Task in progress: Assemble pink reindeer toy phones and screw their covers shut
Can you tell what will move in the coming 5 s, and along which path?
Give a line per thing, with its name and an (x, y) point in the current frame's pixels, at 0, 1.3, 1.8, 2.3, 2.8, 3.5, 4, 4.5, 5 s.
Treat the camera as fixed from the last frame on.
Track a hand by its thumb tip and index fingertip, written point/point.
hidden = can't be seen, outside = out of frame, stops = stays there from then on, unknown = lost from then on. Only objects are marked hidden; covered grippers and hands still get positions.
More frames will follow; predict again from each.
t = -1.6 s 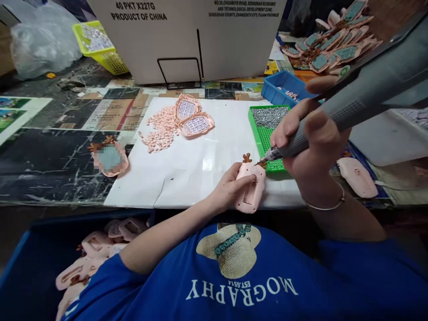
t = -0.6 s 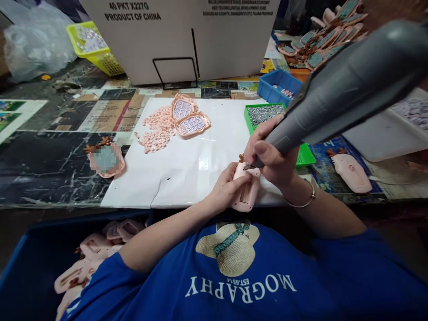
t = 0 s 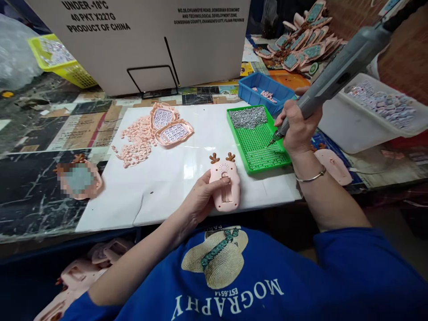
pink reindeer toy phone: (225, 185) (217, 174) (220, 172) (216, 165) (216, 166) (214, 166) (215, 167) (194, 181) (187, 187)
grey electric screwdriver: (332, 78) (293, 117) (351, 86) (332, 80) (339, 73) (251, 126) (262, 106) (282, 134) (282, 134)
left hand: (233, 179)/(229, 169) (220, 173)/(214, 157) (222, 168)/(218, 157) (224, 172)/(221, 158) (220, 167)/(218, 158) (222, 167)/(218, 156) (224, 169)/(219, 160) (193, 190)/(192, 179) (191, 196)/(188, 182)
right hand: (284, 100)/(297, 93) (242, 158)/(246, 136) (279, 125)/(281, 103) (287, 100)/(296, 96) (295, 88)/(304, 85) (214, 165)/(220, 138) (218, 151)/(225, 133) unknown

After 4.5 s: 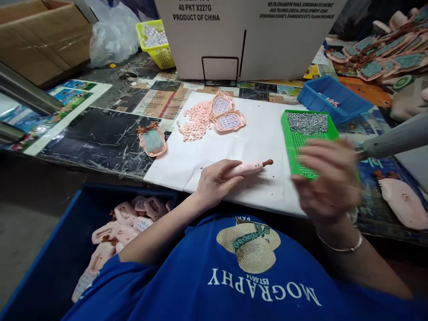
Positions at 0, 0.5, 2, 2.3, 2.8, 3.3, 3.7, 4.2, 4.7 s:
pink reindeer toy phone: (246, 169) (239, 172) (223, 204) (224, 204) (215, 199) hidden hidden hidden hidden
pink phone back shell with antlers: (152, 141) (152, 141) (152, 141) (152, 141) (152, 141) (152, 141) (157, 140) (212, 152) (260, 157)
left hand: (243, 176)/(243, 167) (240, 181)/(242, 168) (227, 216)/(231, 196) (227, 214)/(230, 201) (208, 206)/(214, 193) (135, 162)/(137, 165) (160, 139)/(142, 123) (213, 151)/(211, 137) (228, 118)/(224, 110)

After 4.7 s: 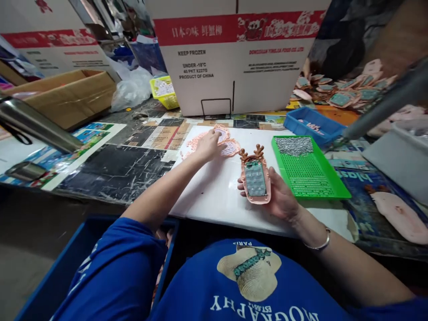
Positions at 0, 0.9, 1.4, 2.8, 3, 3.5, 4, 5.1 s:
pink phone back shell with antlers: (255, 179) (264, 176) (259, 168) (250, 168) (250, 167) (249, 168) (249, 169) (252, 193)
pink phone front shell with keypad: (229, 149) (238, 174) (243, 172) hidden hidden hidden hidden hidden
pink phone front shell with keypad: (221, 135) (215, 166) (220, 165) stops
left hand: (225, 146)/(222, 139) (234, 174)/(234, 161) (233, 180)/(238, 176) (249, 201)/(249, 197) (249, 201)/(249, 198) (249, 201)/(249, 198) (249, 200)/(249, 197) (247, 189)/(248, 195)
right hand: (269, 165)/(245, 171) (273, 163)/(253, 165) (261, 157)/(252, 156) (243, 174)/(248, 158) (242, 173)/(249, 157) (242, 175)/(248, 157) (243, 177)/(246, 159) (250, 191)/(248, 172)

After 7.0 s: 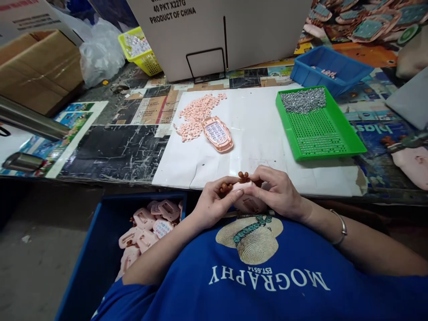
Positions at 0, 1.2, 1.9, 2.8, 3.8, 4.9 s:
grey electric screwdriver: (415, 141) outside outside outside outside outside
pink phone back shell with antlers: (246, 193) (272, 198) (279, 204) (282, 169) stops
left hand: (246, 191)/(245, 185) (274, 186)/(286, 187) (291, 186)/(292, 186) (292, 151)/(282, 153) (289, 152)/(279, 152) (290, 151)/(278, 152)
right hand: (244, 186)/(249, 187) outside outside (355, 70)/(355, 69) (407, 48)/(394, 55) (372, 66)/(368, 60)

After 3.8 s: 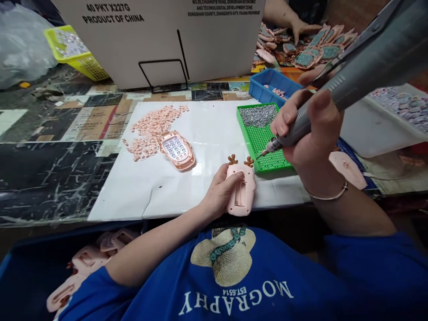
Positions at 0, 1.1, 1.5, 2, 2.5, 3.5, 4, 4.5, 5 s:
grey electric screwdriver: (351, 82) (355, 76) (326, 82) (342, 74) (311, 87) (338, 80) (329, 84) (350, 73) (337, 76)
pink phone back shell with antlers: (241, 189) (240, 188) (240, 190) (242, 190) (242, 192) (237, 192) (231, 170) stops
left hand: (246, 171)/(239, 169) (246, 170)/(239, 169) (247, 170)/(239, 168) (250, 177)/(241, 171) (249, 178)/(241, 171) (244, 188)/(249, 185) (237, 168)/(237, 157) (232, 161)/(233, 152) (234, 163)/(235, 154)
right hand: (309, 93)/(306, 95) (292, 102)/(292, 94) (277, 106)/(283, 101) (292, 87)/(297, 85) (245, 132)/(249, 114) (287, 105)/(292, 100) (285, 107)/(288, 102) (293, 95)/(299, 93) (286, 101)/(292, 96)

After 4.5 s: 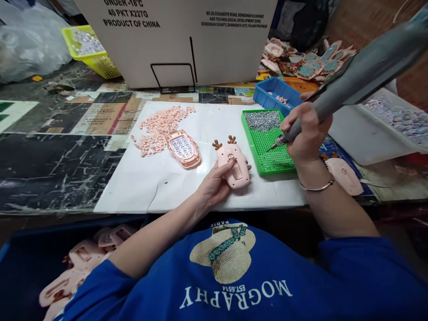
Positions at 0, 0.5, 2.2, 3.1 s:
grey electric screwdriver: (351, 85) (339, 88) hidden (337, 94)
right hand: (299, 102)/(304, 100) (292, 106)/(297, 102) unknown

